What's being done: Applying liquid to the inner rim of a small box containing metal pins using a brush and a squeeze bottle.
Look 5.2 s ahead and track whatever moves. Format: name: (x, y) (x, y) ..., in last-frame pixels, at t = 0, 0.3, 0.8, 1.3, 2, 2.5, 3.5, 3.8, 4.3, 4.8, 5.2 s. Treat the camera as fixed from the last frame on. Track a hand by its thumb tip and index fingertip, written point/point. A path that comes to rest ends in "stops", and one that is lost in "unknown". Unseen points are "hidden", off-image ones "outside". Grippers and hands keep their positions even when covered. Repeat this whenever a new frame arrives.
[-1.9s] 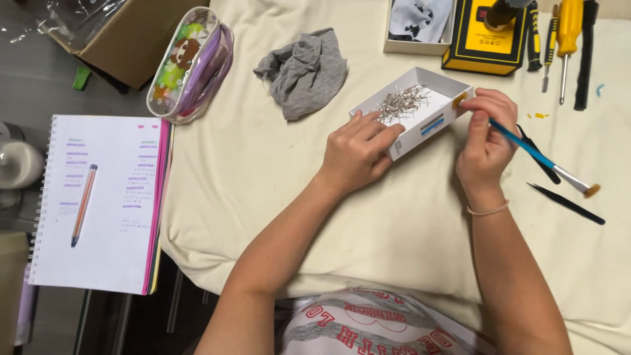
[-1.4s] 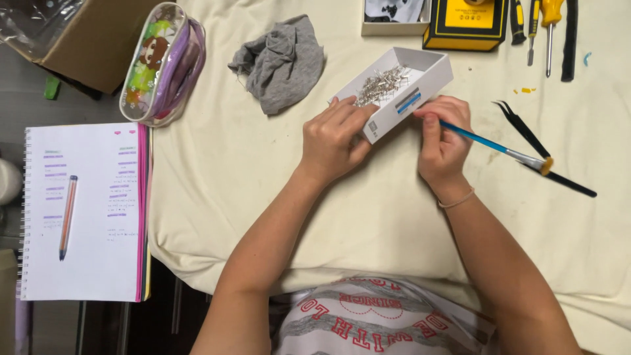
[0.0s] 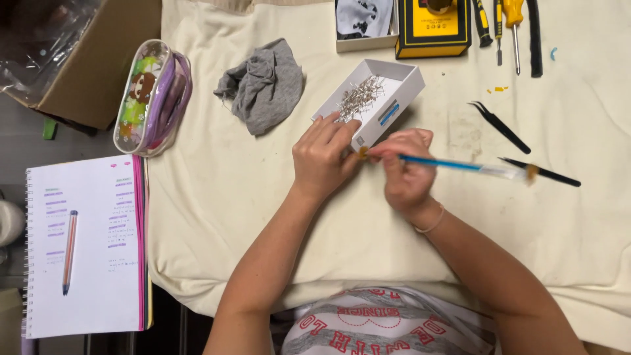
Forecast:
white box of metal pins: (373, 102) (381, 119) stops
blue double-ended brush: (446, 164) (463, 105) (375, 123) (307, 104) (318, 115) (318, 116) (319, 116) (320, 116) (309, 108) (299, 112) (303, 110)
needle-tip squeeze bottle: (440, 4) (440, 4) (440, 4) (440, 4) (337, 7) (316, 7) (260, 26) (257, 26) (322, 23) (408, 0) (406, 18)
left hand: (356, 142)/(359, 123) (418, 194)/(397, 136) (348, 133)/(348, 94) (311, 111)/(307, 98) (320, 118)/(318, 107) (320, 119)/(316, 109) (320, 119)/(318, 110) (322, 120)/(318, 110) (315, 117)/(308, 106) (298, 106)/(298, 93) (302, 104)/(302, 90)
right hand: (385, 149)/(370, 153) (454, 100)/(428, 116) (357, 157)/(353, 179) (412, 5)/outside (359, 6)/(344, 9) (328, 3)/(323, 12) outside/(335, 11) outside/(337, 8) (391, 22)/outside (416, 9)/outside (429, 14)/outside

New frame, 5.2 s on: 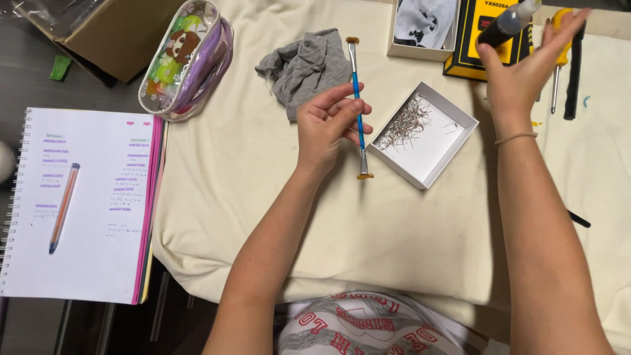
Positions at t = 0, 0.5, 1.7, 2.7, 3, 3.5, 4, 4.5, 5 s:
white box of metal pins: (423, 134) (423, 134) (436, 124) stops
blue double-ended brush: (359, 108) (444, 167) (531, 162) (501, 196) (509, 189) (526, 179) (501, 202) (511, 195) (514, 187)
left hand: (361, 102)/(361, 88) (430, 173)/(421, 143) (409, 158)/(419, 132) (420, 164)/(419, 133) (419, 164)/(419, 133) (420, 164)/(420, 133) (420, 161)/(423, 127) (422, 160)/(425, 132) (422, 160)/(426, 132)
right hand: (486, 41)/(587, 9) (436, 148)/(453, 138) (536, 124)/(546, 103) (446, 153)/(437, 153) (459, 147)/(444, 149) (474, 141)/(457, 146) (446, 165)/(433, 170) (460, 155)/(440, 160) (471, 151)/(451, 159)

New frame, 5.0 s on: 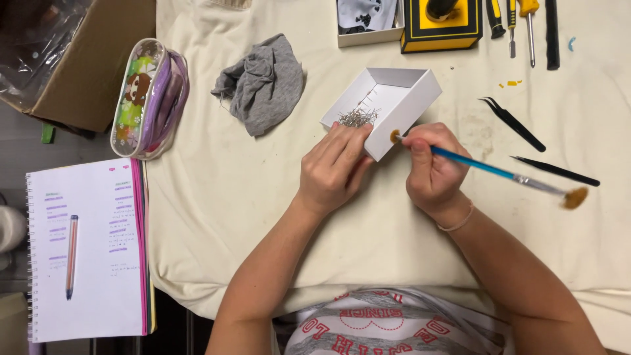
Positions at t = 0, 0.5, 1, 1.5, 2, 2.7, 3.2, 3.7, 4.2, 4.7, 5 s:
white box of metal pins: (383, 109) (382, 110) (380, 108) (382, 110) (381, 110) (381, 110) (370, 114) (370, 113) (374, 109) stops
blue double-ended brush: (475, 165) (477, 160) (464, 163) (460, 171) (479, 151) (473, 165) (484, 159) (455, 191) (464, 180) (469, 169) (471, 163)
right hand: (421, 135)/(408, 145) (416, 136)/(402, 146) (398, 145)/(390, 156) (394, 144)/(385, 148) (416, 126)/(402, 129) (406, 134)/(398, 140) (422, 134)/(410, 138) (393, 168)/(387, 172) (405, 159)/(391, 160) (406, 147)/(397, 151) (407, 142)/(401, 148)

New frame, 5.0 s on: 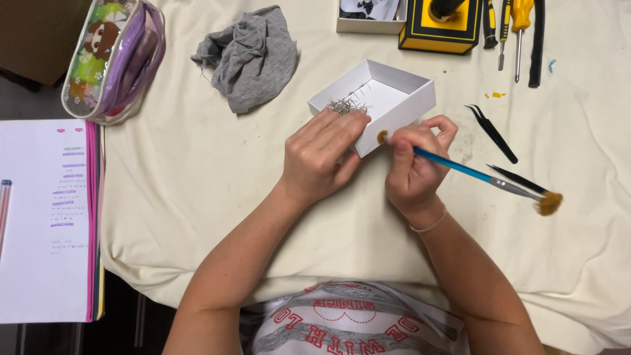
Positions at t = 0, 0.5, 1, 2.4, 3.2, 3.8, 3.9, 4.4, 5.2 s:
blue double-ended brush: (459, 168) (455, 171) (457, 168) (466, 167) (463, 167) (467, 164) (469, 159) (472, 157) (473, 154)
left hand: (365, 142)/(371, 115) (360, 142)/(377, 120) (359, 141)/(378, 119) (353, 141)/(373, 115) stops
right hand: (401, 140)/(392, 145) (397, 140)/(386, 145) (400, 137)/(390, 142) (417, 138)/(404, 140) (408, 139)/(399, 141) (414, 136)/(398, 138) (415, 136)/(399, 143) (413, 133)/(398, 140) (418, 126)/(401, 135)

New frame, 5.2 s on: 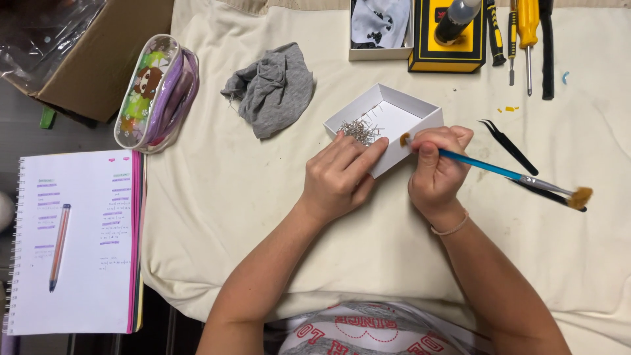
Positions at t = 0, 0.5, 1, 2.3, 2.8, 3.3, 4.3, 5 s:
blue double-ended brush: (485, 166) (499, 156) (507, 154) (519, 146) (463, 193) (446, 206) (511, 163) (504, 141)
left hand: (365, 162)/(387, 138) (366, 162)/(386, 138) (366, 162)/(385, 138) (368, 160)/(383, 135) (369, 158)/(383, 135) (372, 158)/(383, 134) (383, 160)/(389, 136) outside
right hand: (428, 141)/(413, 151) (450, 129)/(432, 134) (455, 125)/(438, 132) (471, 121)/(448, 130) (413, 164)/(400, 166) (404, 178)/(392, 173) (469, 148)/(440, 150) (479, 113)/(466, 108)

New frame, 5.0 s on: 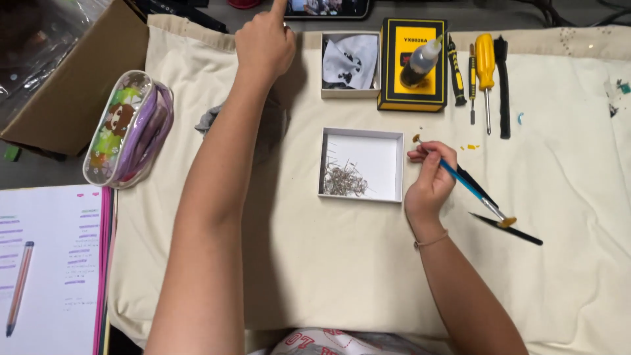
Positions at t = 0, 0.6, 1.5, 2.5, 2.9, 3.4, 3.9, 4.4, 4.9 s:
blue double-ended brush: (459, 178) (453, 180) (343, 207) (337, 212) stops
needle-tip squeeze bottle: (421, 63) (421, 63) (421, 63) (402, 103) (402, 154) (398, 165) (398, 164) (380, 176) (432, 66)
left hand: (282, 32)/(282, 1) (294, 30)/(295, 4) (345, 206)/(374, 198) (336, 217)/(346, 204) (341, 220)/(348, 208) (340, 221)/(347, 211) (340, 222)/(348, 210) (338, 220)/(346, 204) (341, 220)/(347, 210)
right hand: (436, 152)/(425, 146) (433, 152)/(421, 146) (362, 225)/(363, 222) (393, 86)/(389, 81) (378, 160)/(364, 156) (369, 166)/(357, 163) (368, 165)/(358, 164) (370, 162)/(362, 154) (404, 71)/(427, 58)

